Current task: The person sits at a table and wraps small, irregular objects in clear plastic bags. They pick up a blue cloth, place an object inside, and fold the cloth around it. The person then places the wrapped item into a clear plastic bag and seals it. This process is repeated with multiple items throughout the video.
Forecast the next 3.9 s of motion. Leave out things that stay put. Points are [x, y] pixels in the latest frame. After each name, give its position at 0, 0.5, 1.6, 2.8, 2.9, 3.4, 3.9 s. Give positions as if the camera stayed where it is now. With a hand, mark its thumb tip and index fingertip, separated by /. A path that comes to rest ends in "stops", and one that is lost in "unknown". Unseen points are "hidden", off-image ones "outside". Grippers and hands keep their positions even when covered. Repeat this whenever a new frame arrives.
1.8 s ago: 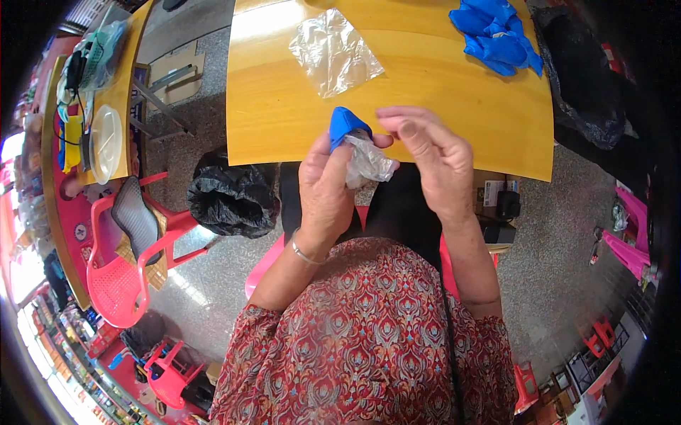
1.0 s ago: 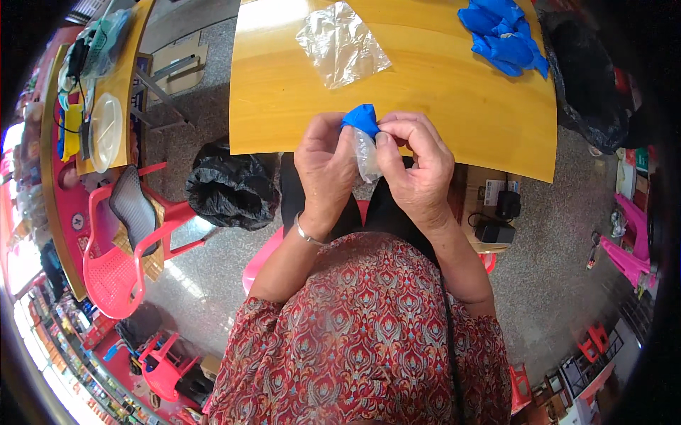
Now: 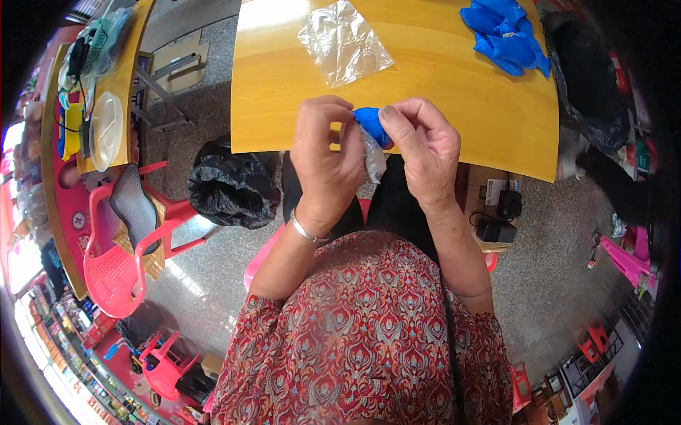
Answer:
blue fabric pouch: [370, 123] [365, 113] [368, 131] [379, 129] [377, 130] [374, 109] [368, 113]
crumpled clear plastic wad: [373, 157] [366, 144] [383, 152] [406, 133] [404, 130] [392, 121] [391, 112]
left hand: [352, 122]/[350, 115] [348, 122]/[337, 116] [360, 124]/[374, 122] [365, 140]/[354, 128] [364, 136]/[353, 124] [373, 138]/[368, 127] [360, 134]/[358, 127]
right hand: [386, 115]/[383, 116] [365, 142]/[386, 97] [385, 140]/[384, 104] [388, 132]/[391, 102] [387, 130]/[390, 105] [383, 120]/[387, 95] [385, 127]/[377, 113]

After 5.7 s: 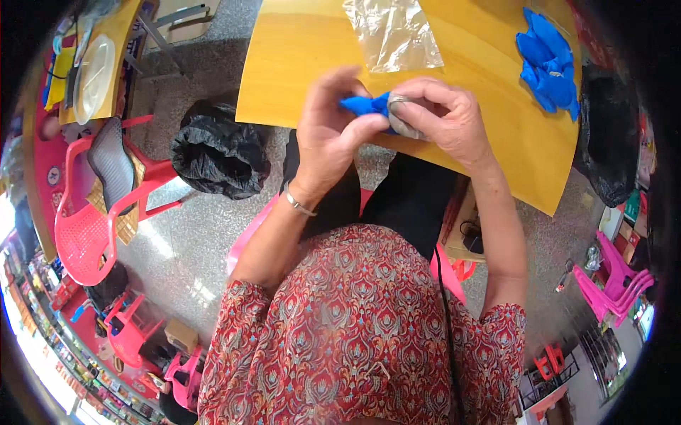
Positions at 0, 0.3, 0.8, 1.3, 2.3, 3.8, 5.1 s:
blue fabric pouch: [370, 106] [374, 94] [361, 91] [384, 84] [395, 115] [398, 111] [401, 125]
crumpled clear plastic wad: [404, 120] [412, 123] [406, 127] [428, 112] [422, 125] [430, 130] [432, 143]
left hand: [380, 120]/[360, 78] [376, 103]/[385, 78] [337, 90]/[377, 75] [391, 113]/[399, 69] [397, 138]/[411, 112] [393, 141]/[409, 119] [402, 155]/[426, 105]
right hand: [401, 109]/[395, 101] [404, 106]/[397, 93] [379, 155]/[396, 114] [404, 135]/[404, 103] [419, 131]/[426, 103] [400, 168]/[403, 129] [414, 165]/[423, 146]

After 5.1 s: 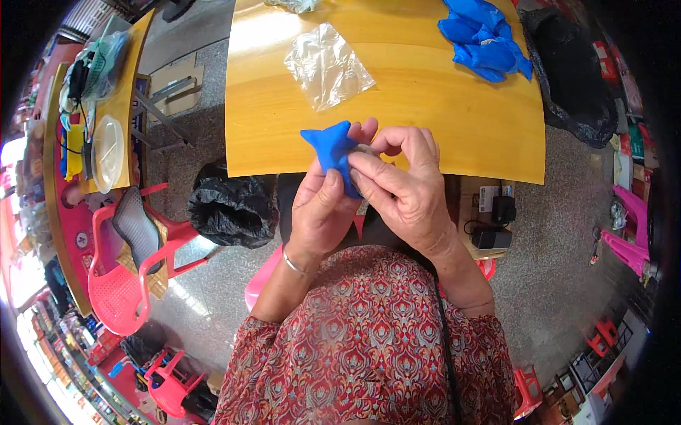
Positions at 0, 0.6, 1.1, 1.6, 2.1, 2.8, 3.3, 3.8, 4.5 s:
blue fabric pouch: [333, 149] [334, 146] [361, 188] [371, 151] [365, 141] [376, 128] [365, 126] [358, 131] [338, 133]
crumpled clear plastic wad: [363, 154] [360, 169] [382, 176] [386, 154] [378, 142] [399, 135] [377, 137] [368, 143] [367, 142]
left hand: [333, 171]/[354, 126] [331, 160]/[356, 139] [342, 158]/[383, 165] [368, 176]/[348, 156] [356, 159]/[354, 152] [372, 155]/[368, 144] [355, 145]/[360, 136] [349, 138]/[346, 131] [320, 136]/[347, 117]
right hand: [359, 177]/[355, 159] [359, 187]/[351, 150] [367, 176]/[346, 140] [375, 145]/[371, 132] [383, 131]/[377, 122] [382, 138]/[379, 121] [382, 142]/[380, 129] [372, 137]/[371, 128] [358, 148]/[362, 116]

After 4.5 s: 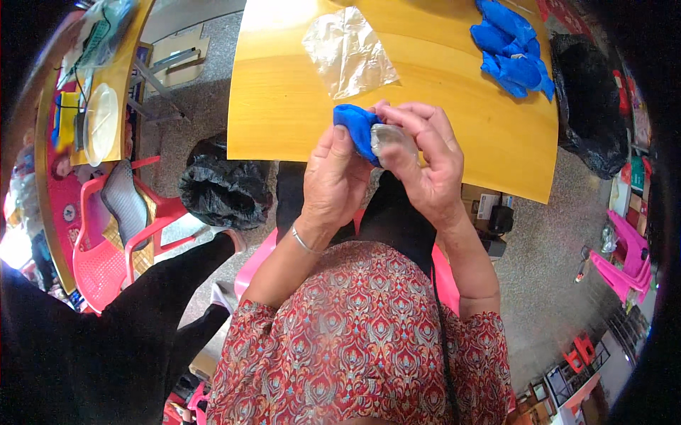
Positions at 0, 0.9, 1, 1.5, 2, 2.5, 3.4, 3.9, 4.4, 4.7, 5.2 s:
blue fabric pouch: [358, 127] [359, 133] [361, 135] [354, 135] [362, 140] [356, 129] [358, 137] [357, 142] [358, 141] [357, 138] [394, 152]
crumpled clear plastic wad: [388, 141] [382, 141] [389, 141] [374, 151] [377, 155] [371, 137] [382, 142] [384, 152] [376, 151] [381, 139] [394, 159]
left hand: [337, 128]/[368, 111] [345, 140]/[368, 125] [344, 140]/[368, 126] [339, 142]/[369, 119] [350, 151]/[376, 128] [364, 155]/[372, 121] [349, 152]/[372, 129] [347, 155]/[370, 130] [354, 159]/[375, 133] [333, 142]/[378, 120] [381, 152]/[374, 120]
right hand: [378, 147]/[387, 113] [367, 177]/[367, 137] [372, 171]/[376, 131] [372, 173]/[384, 145] [381, 172]/[370, 143] [375, 167]/[369, 142] [355, 196]/[365, 142] [388, 178]/[410, 139] [363, 185]/[370, 142] [382, 173]/[381, 140] [399, 175]/[402, 131]

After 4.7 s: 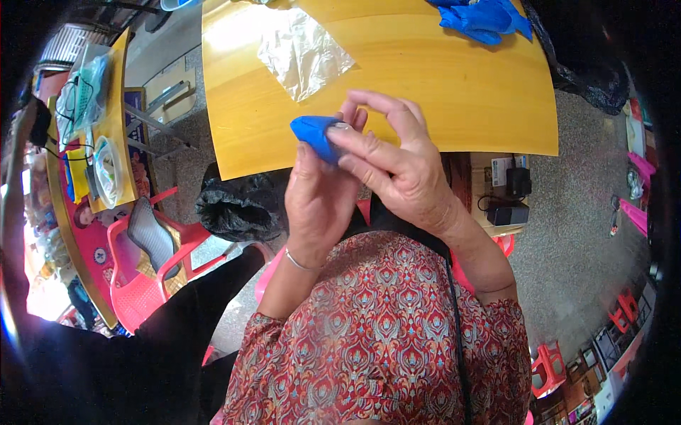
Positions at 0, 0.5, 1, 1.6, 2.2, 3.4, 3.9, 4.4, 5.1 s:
blue fabric pouch: [316, 135] [355, 138] [356, 135] [338, 135] [346, 127] [357, 130] [361, 129] [356, 131] [353, 133]
crumpled clear plastic wad: [340, 129] [357, 146] [353, 146] [347, 132] [343, 130] [357, 130] stops
left hand: [293, 145]/[338, 110] [342, 142]/[331, 112] [349, 148]/[343, 122] [353, 138]/[330, 123] [343, 131]/[326, 120] [355, 150]/[332, 119] [339, 140]/[331, 124] [336, 133]/[333, 125] [332, 135]/[327, 131]
right hand: [350, 162]/[336, 130] [368, 160]/[352, 116] [374, 149]/[384, 137] [365, 155]/[379, 143] [375, 133]/[388, 123] [392, 120]/[397, 112] [389, 119]/[378, 110] [372, 147]/[360, 129] [365, 153]/[356, 132]

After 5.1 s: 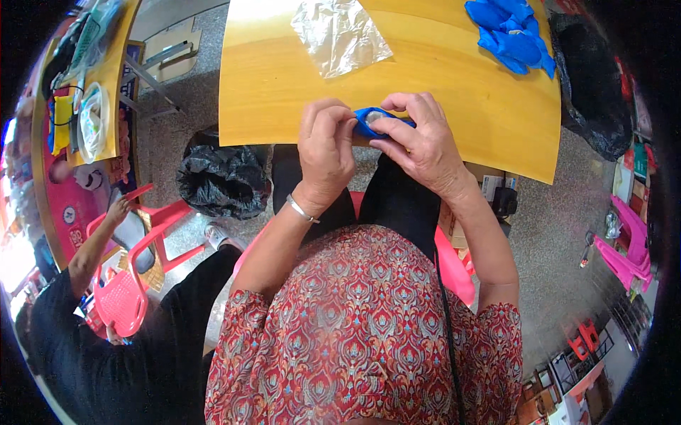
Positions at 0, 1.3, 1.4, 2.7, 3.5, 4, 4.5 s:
blue fabric pouch: [375, 122] [354, 128] [354, 129] [375, 167] [387, 162] [392, 151] [397, 131]
crumpled clear plastic wad: [376, 120] hidden hidden hidden [393, 172] hidden hidden
left hand: [351, 120]/[349, 115] [353, 132]/[356, 92] [353, 134]/[355, 94] [362, 152]/[396, 157] [371, 167]/[383, 165] [401, 179]/[380, 146] [382, 149]/[369, 123]
right hand: [381, 144]/[379, 122] [364, 170]/[375, 134] [360, 178]/[369, 139] [394, 178]/[389, 160] [408, 140]/[404, 126] [418, 130]/[415, 120] [414, 122]/[411, 108]

